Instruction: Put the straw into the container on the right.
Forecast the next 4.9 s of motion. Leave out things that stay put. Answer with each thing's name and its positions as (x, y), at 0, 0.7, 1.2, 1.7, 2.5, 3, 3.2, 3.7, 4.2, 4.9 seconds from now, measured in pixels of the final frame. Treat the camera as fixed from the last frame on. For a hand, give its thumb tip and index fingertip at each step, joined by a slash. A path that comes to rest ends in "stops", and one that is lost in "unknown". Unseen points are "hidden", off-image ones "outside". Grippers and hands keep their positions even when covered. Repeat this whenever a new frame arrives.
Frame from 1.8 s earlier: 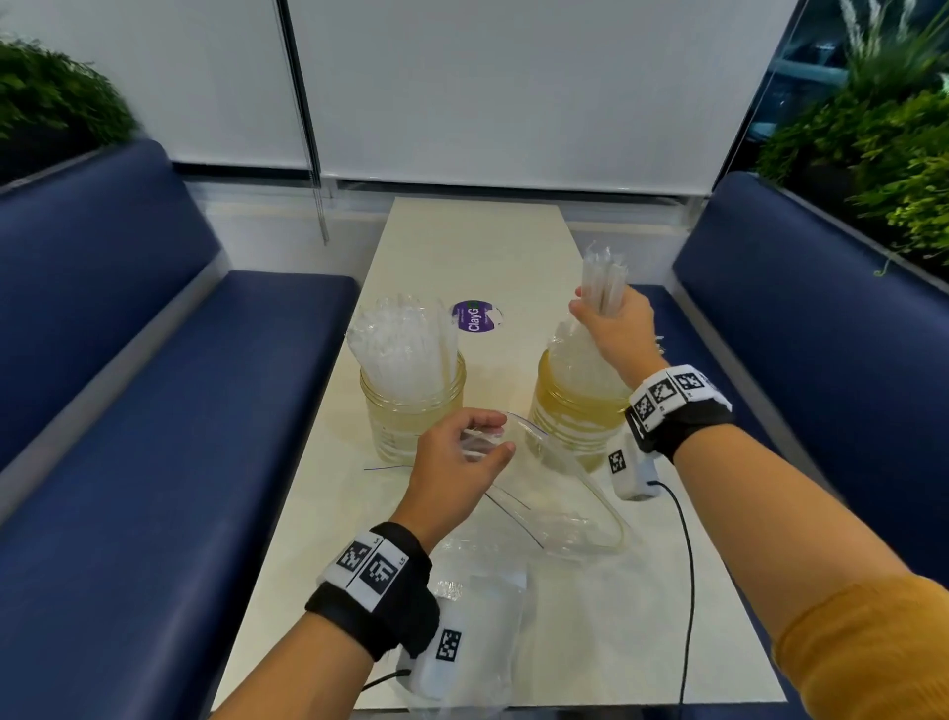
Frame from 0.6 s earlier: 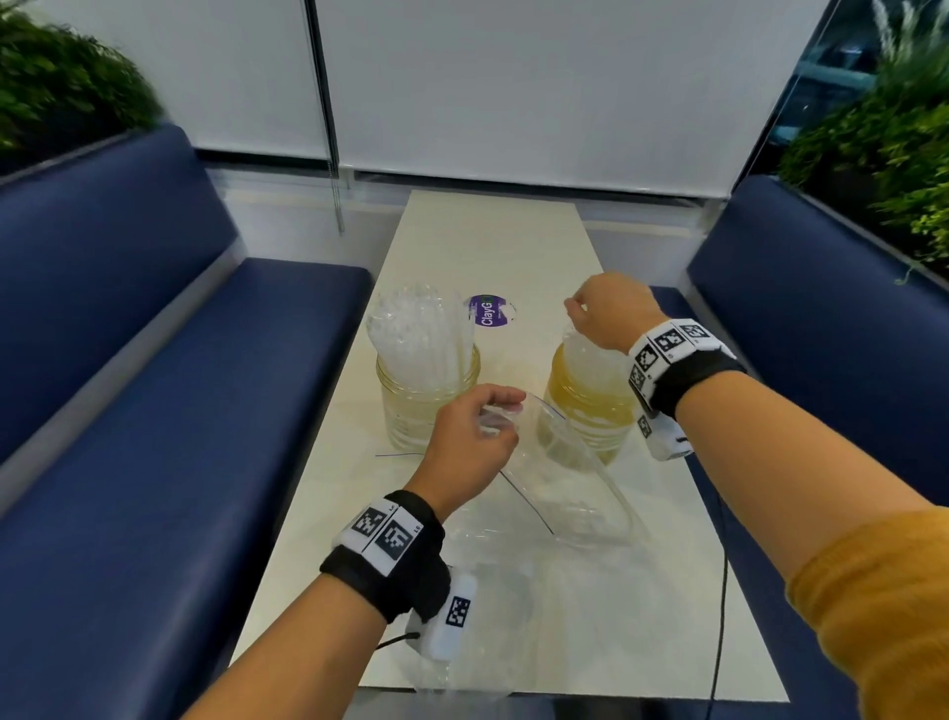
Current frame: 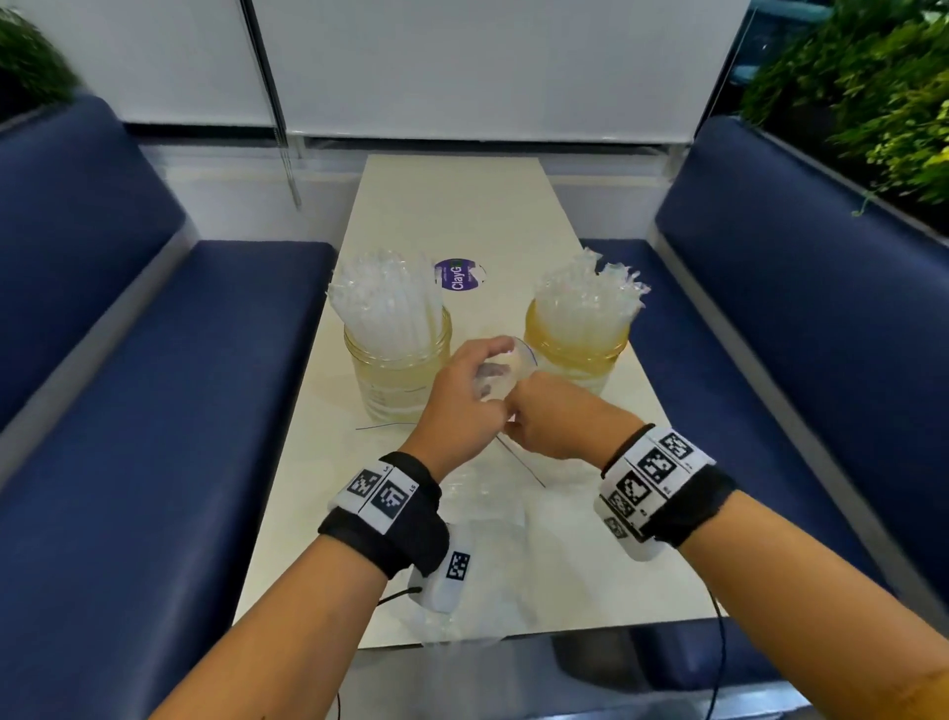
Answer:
clear plastic zip bag: (522, 442) (545, 439) (522, 444) (533, 428) (542, 431) (539, 432) (543, 433) (544, 435) (542, 436) (554, 416)
bunch of clear wrapped straws: hidden hidden hidden (515, 281) (615, 192) (593, 258) (598, 243) (577, 303) hidden hidden
left hand: (500, 405)/(516, 346) (537, 434)/(522, 360) (503, 380)/(494, 398) (524, 385)/(505, 383) (506, 381)/(496, 360) (501, 379)/(493, 357) (505, 379)/(497, 359) (509, 381)/(503, 358) (506, 409)/(523, 347) (495, 427)/(528, 352)
right hand: (503, 422)/(513, 428) (537, 421)/(527, 399) (461, 285)/(458, 309) (490, 222)/(490, 243) (605, 161)/(601, 147) (563, 247)/(567, 234) (575, 218)/(620, 151) (584, 224)/(577, 227) (508, 377)/(521, 398) (537, 437)/(523, 420)

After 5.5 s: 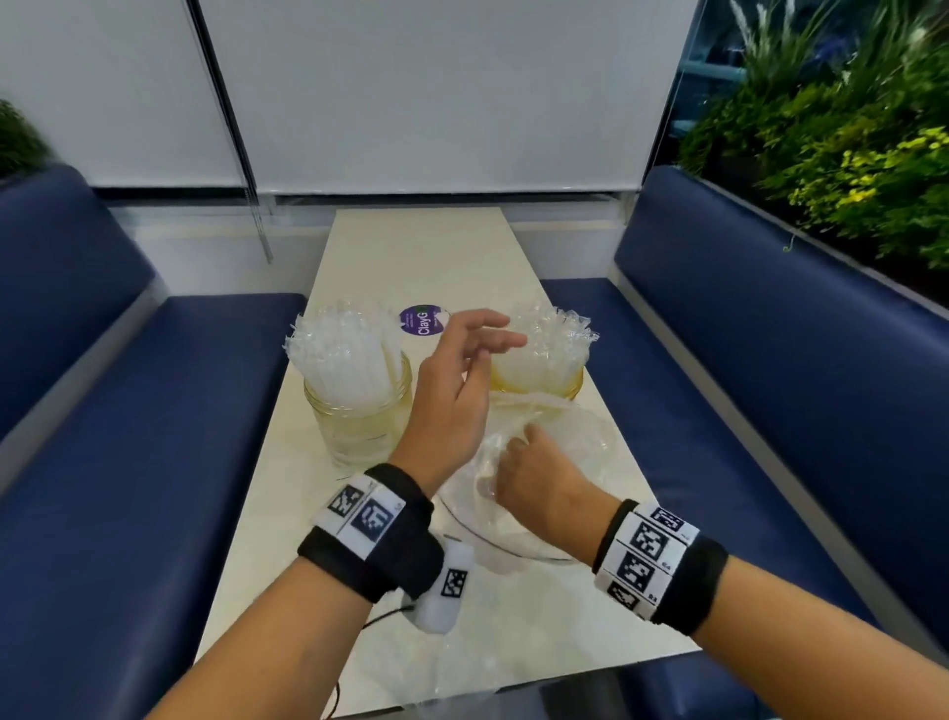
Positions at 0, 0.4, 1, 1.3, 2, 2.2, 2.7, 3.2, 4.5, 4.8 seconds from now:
clear plastic zip bag: (531, 478) (510, 480) (470, 462) (466, 478) stops
bunch of clear wrapped straws: hidden hidden (557, 257) (533, 225) (529, 220) (537, 244) (542, 250) (536, 255) (534, 254) (526, 239)
left hand: (478, 353)/(504, 332) (502, 412)/(502, 417) (455, 328)/(457, 332) (568, 209)/(541, 201) (549, 184)/(541, 184) (554, 202)/(547, 196) (559, 214)/(561, 211) (549, 218)/(551, 203) (547, 221)/(550, 213) (535, 201)/(537, 192)
right hand: (517, 487)/(490, 476) (511, 489)/(493, 490) (562, 300)/(571, 294) (514, 261)/(509, 240) (522, 349)/(522, 353) (521, 351)/(522, 352) (523, 348)/(530, 350) (521, 354)/(533, 361) (529, 341)/(535, 373) (531, 346)/(550, 333)

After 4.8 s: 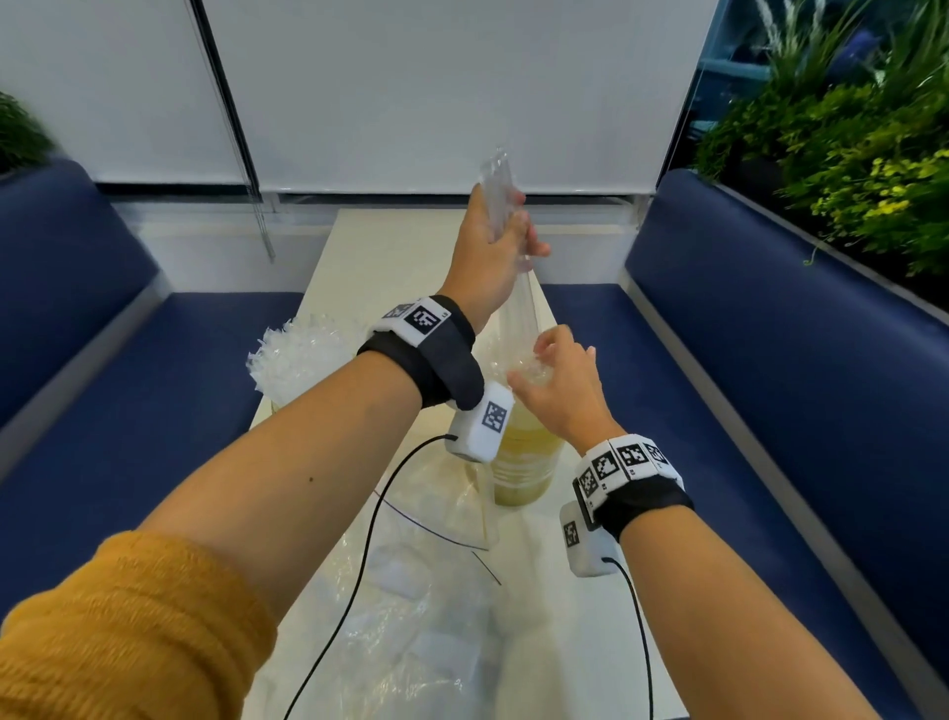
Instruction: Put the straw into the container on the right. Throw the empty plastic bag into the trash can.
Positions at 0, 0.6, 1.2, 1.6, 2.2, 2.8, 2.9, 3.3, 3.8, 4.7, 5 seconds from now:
clear plastic zip bag: (437, 505) (437, 505) (437, 505) (437, 505) (437, 505) (437, 505) (437, 505) (437, 505) (437, 505) (389, 532) (405, 517)
crumpled clear plastic bag: (412, 626) (412, 626) (412, 626) (412, 626) (412, 626) (412, 626) (412, 626) (412, 626) (412, 626) (389, 677) (359, 682)
bunch of clear wrapped straws: (509, 255) (510, 273) (519, 311) (517, 334) (495, 384) hidden hidden hidden hidden hidden hidden
left hand: (518, 213)/(522, 203) (523, 230)/(526, 227) (536, 280)/(538, 265) (528, 305)/(527, 305) (486, 335)/(488, 333) (455, 320)/(455, 283) (429, 292)/(433, 255) (313, 322)/(305, 299) (307, 332)/(319, 325) (254, 474)/(273, 473) (190, 454)/(197, 427)
right hand: (515, 369)/(536, 355) (495, 376)/(511, 389) (495, 380)/(512, 390) (542, 249)/(547, 219) (498, 327)/(498, 331) (485, 343)/(490, 340) (487, 342)/(491, 341) (400, 324)/(402, 304) (313, 332)/(319, 317) (423, 438)/(420, 457) (508, 448)/(496, 466)

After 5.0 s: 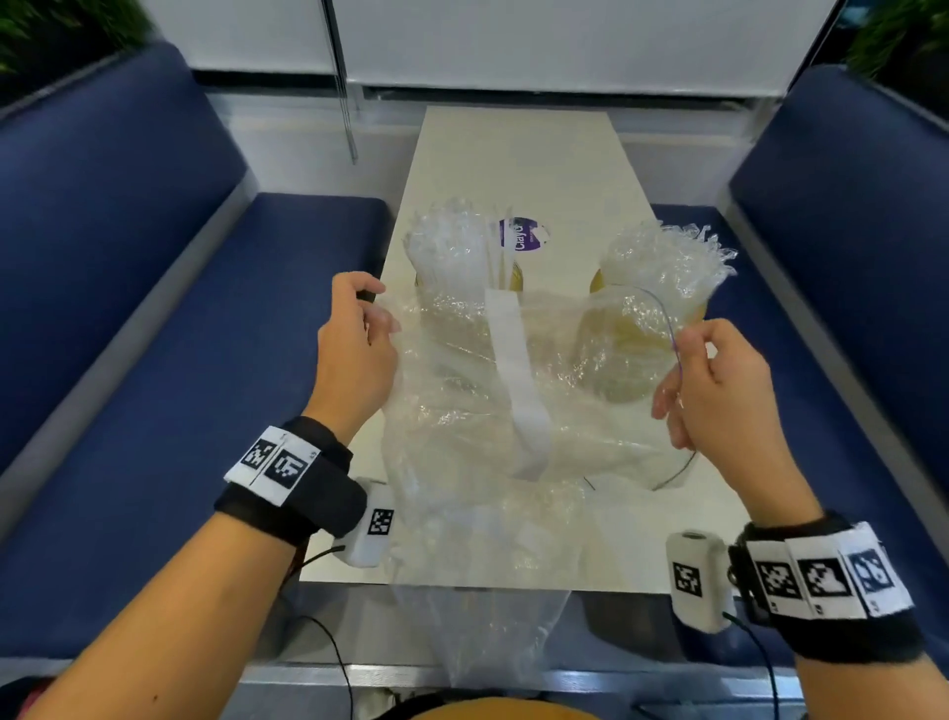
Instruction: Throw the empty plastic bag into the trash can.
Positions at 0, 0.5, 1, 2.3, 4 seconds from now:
clear plastic zip bag: (556, 393) (514, 469) (530, 409) (512, 337) hidden
crumpled clear plastic bag: (482, 534) (486, 565) (464, 492) (453, 372) hidden
left hand: (376, 314)/(382, 290) (433, 435)/(418, 483) (428, 436)/(456, 413) (402, 366)/(423, 342) unknown
right hand: (690, 329)/(671, 347) (565, 393)/(565, 410) (547, 438)/(559, 340) (591, 365)/(571, 333) unknown

